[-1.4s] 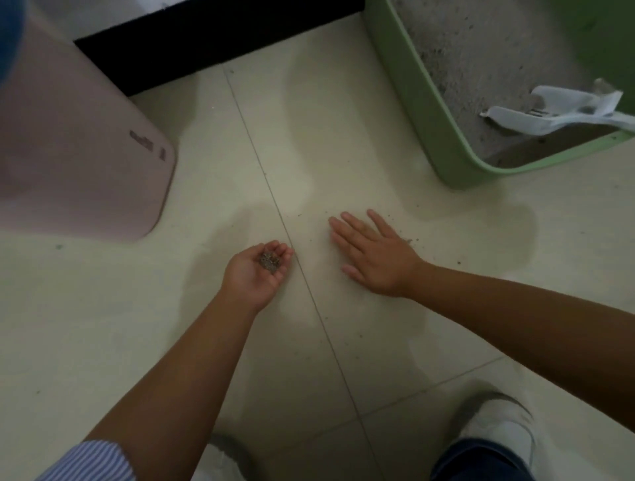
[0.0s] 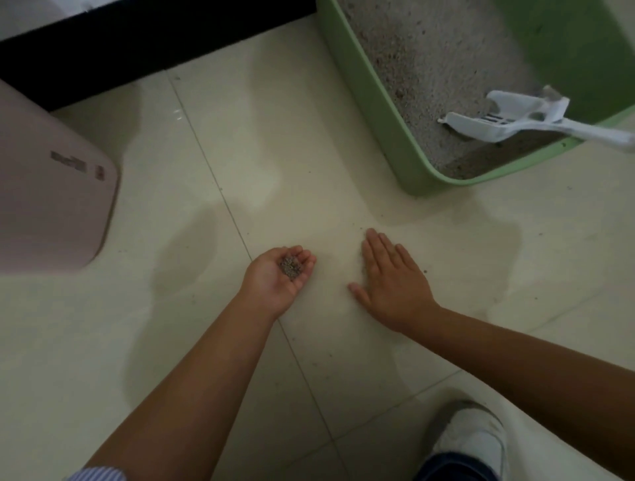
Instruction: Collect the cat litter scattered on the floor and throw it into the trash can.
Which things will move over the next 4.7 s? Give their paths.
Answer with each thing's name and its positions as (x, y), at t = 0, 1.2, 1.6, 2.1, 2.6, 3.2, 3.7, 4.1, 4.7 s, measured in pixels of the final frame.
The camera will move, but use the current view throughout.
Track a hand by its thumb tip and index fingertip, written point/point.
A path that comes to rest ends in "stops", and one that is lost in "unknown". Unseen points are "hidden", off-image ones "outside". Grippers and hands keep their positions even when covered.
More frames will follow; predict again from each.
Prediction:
right hand: (353, 282)/(362, 234) (380, 272)/(374, 267) (351, 242)/(347, 235) (372, 274)/(375, 273) (365, 258)/(368, 248) (396, 291)/(382, 276) (384, 241)/(385, 235) (378, 259)/(372, 248) (398, 289)/(389, 272)

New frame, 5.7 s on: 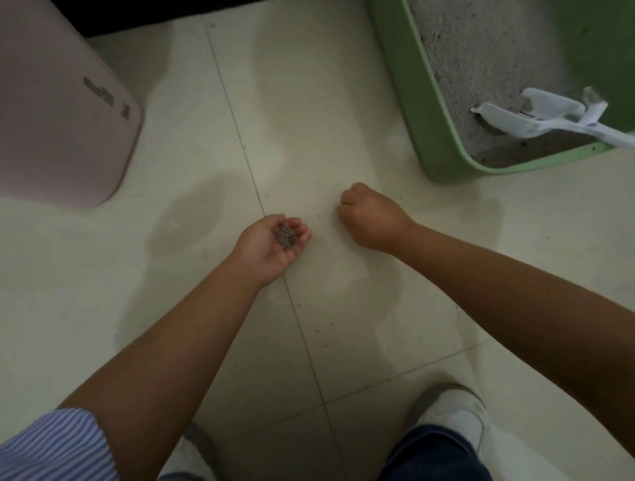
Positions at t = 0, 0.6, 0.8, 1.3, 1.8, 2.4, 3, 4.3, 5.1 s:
handful of gray cat litter: (286, 236) (304, 245) (304, 246) (309, 250) (320, 259) (305, 249) (309, 254) stops
left hand: (286, 216)/(300, 223) (307, 225)/(320, 234) (307, 226)/(320, 234) (311, 231)/(321, 238) (320, 241)/(327, 247) (307, 232)/(316, 238) (310, 235)/(320, 241) (312, 234)/(324, 242) (313, 233)/(325, 238)
right hand: (357, 221)/(358, 227) (391, 224)/(393, 229) (386, 247)/(387, 248) (408, 259)/(396, 252) (389, 236)/(386, 229) (395, 242)/(400, 242) (393, 247)/(393, 245) (391, 242)/(399, 232) (418, 272)/(407, 256)

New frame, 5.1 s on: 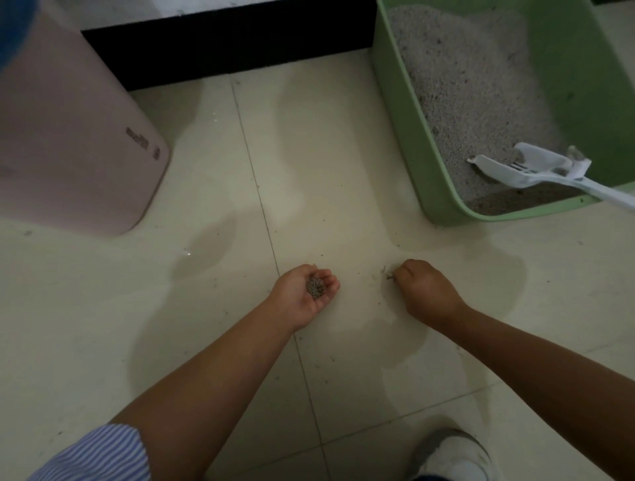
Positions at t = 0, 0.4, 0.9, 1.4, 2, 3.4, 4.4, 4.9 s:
handful of gray cat litter: (316, 286) (314, 291) (309, 289) (310, 289) (311, 289) (310, 296) (306, 291) outside
left hand: (318, 268)/(329, 273) (317, 274)/(329, 278) (311, 273)/(322, 279) (313, 273)/(325, 278) (313, 272)/(325, 277) (314, 278)/(324, 283) (307, 275)/(315, 279) outside
right hand: (420, 310)/(409, 294) (368, 266)/(365, 271) (394, 279)/(395, 277) (393, 304)/(383, 299) (384, 291)/(380, 283) (382, 297)/(388, 303) (360, 260)/(356, 261) outside

